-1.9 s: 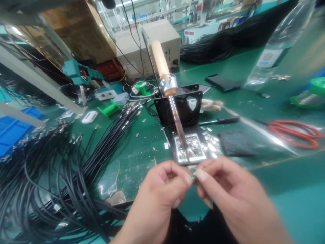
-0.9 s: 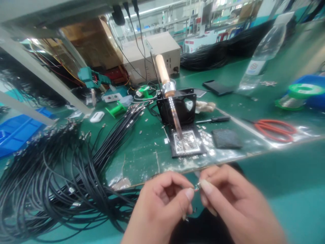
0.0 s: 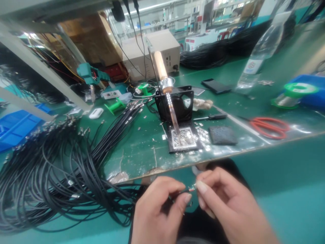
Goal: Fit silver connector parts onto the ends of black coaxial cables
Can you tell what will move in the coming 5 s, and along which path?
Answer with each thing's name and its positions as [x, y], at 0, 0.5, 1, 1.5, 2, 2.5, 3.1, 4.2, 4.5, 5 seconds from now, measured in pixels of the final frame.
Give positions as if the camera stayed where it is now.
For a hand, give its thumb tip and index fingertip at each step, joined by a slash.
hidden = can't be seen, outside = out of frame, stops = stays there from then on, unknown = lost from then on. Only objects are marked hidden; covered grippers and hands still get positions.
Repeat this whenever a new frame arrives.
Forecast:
black cable with silver connector: [191, 190] [191, 188] [191, 187] [196, 200] [195, 203] [196, 201] [193, 195] [196, 198] [194, 202] [191, 202]
left hand: [184, 193]/[187, 195] [183, 194]/[191, 188] [185, 190]/[190, 191] [184, 197]/[196, 207] [184, 195]/[194, 210] [184, 198]/[195, 205] [187, 194]/[190, 201] [187, 200]/[192, 208] [187, 201]/[194, 213] [187, 202]/[193, 214]
right hand: [196, 181]/[206, 199] [194, 181]/[205, 197] [196, 180]/[204, 196] [208, 191]/[196, 194] [216, 202]/[200, 204] [222, 196]/[200, 199] [194, 192]/[197, 210] [201, 192]/[196, 192] [205, 196]/[196, 206] [213, 210]/[197, 204]

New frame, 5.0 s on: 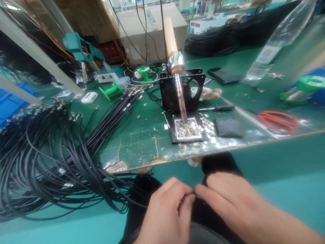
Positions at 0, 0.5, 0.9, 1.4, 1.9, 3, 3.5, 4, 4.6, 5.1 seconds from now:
black cable with silver connector: [194, 193] [194, 186] [193, 186] [193, 183] [194, 181] [193, 176] [195, 157] [192, 149] [190, 146] [193, 149]
left hand: [189, 193]/[194, 205] [189, 188]/[194, 196] [191, 184]/[195, 191] [193, 180]/[192, 189] [194, 179]/[194, 186] [194, 172]/[189, 185] [193, 155]/[190, 165] [192, 143]/[189, 157] [192, 141]/[191, 151] [195, 145]/[196, 154]
right hand: [221, 203]/[199, 195] [206, 172]/[202, 179] [197, 180]/[197, 198] [196, 178]/[197, 197] [196, 175]/[199, 194] [196, 176]/[197, 187] [207, 165]/[204, 166] [205, 152]/[202, 155] [201, 154]/[196, 153] [204, 150]/[200, 152]

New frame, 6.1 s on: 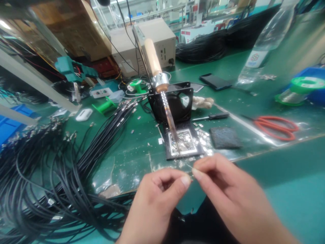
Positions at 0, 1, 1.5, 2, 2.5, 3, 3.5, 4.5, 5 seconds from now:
black cable with silver connector: [192, 178] [186, 172] [185, 170] [184, 165] [184, 164] [188, 168] [189, 168] [186, 166] [186, 166]
left hand: [191, 176]/[196, 182] [184, 167]/[186, 174] [182, 162]/[184, 178] [182, 159]/[183, 173] [181, 158]/[182, 171] [186, 164]/[192, 170] [186, 165]/[191, 171] [186, 161]/[185, 171] [187, 161]/[186, 173]
right hand: [198, 171]/[196, 180] [197, 179]/[192, 181] [198, 176]/[192, 177] [196, 174]/[192, 174] [194, 172]/[189, 171] [190, 161]/[191, 170] [194, 161]/[193, 169] [197, 172]/[192, 172] [197, 173]/[192, 172]

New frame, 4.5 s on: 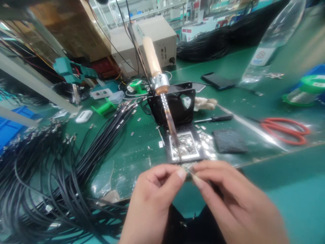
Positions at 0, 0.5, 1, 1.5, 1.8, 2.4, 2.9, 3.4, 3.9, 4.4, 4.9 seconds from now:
black cable with silver connector: [188, 174] [188, 174] [186, 171] [185, 168] [184, 167] stops
short piece of solder wire: [190, 173] [190, 173] [188, 170] [187, 167] [186, 166] [185, 166] [186, 166] [186, 161] stops
left hand: [188, 168]/[187, 178] [189, 169]/[188, 181] [188, 166]/[187, 180] [186, 164]/[186, 175] [185, 161]/[187, 168] [183, 160]/[185, 166] [183, 159]/[184, 172] [184, 161]/[185, 172] stops
right hand: [200, 180]/[195, 181] [200, 181]/[195, 180] [189, 170]/[190, 167] [199, 171]/[192, 177] [198, 169]/[191, 175] [196, 168]/[190, 172] [197, 166]/[191, 171] [188, 158]/[189, 167] stops

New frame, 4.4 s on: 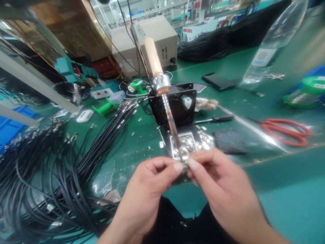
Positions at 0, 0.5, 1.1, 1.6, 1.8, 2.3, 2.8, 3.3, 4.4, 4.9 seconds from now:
black cable with silver connector: [185, 166] [184, 165] [185, 166] [185, 167] [184, 168] [185, 170] [193, 201] [196, 218] [201, 231] [204, 234]
short piece of solder wire: [187, 161] [186, 160] [187, 161] [187, 162] [187, 162] [189, 164] [198, 187] [200, 201] [211, 227] [206, 216]
left hand: [187, 163]/[185, 172] [186, 162]/[185, 171] [186, 161]/[183, 171] [186, 161]/[184, 171] [186, 162]/[185, 171] [189, 166]/[188, 177] [191, 200]/[189, 214] [191, 217]/[190, 235] [193, 229]/[199, 240] [197, 233]/outside
right hand: [189, 160]/[189, 166] [189, 160]/[189, 166] [189, 160]/[190, 165] [190, 161]/[191, 167] [190, 161]/[191, 167] [191, 167]/[193, 169] [203, 194]/[204, 203] [205, 213]/[205, 218] [213, 225]/[214, 227] [213, 228]/[216, 230]

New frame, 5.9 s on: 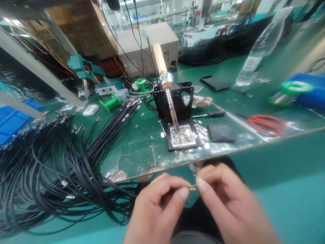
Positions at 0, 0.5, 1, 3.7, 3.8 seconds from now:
black cable with silver connector: [192, 189] [191, 189] [192, 188] [191, 236] [190, 237]
left hand: [188, 188]/[193, 194] [187, 187]/[193, 193] [187, 185]/[193, 191] [172, 217]/[192, 233] [172, 215]/[190, 232]

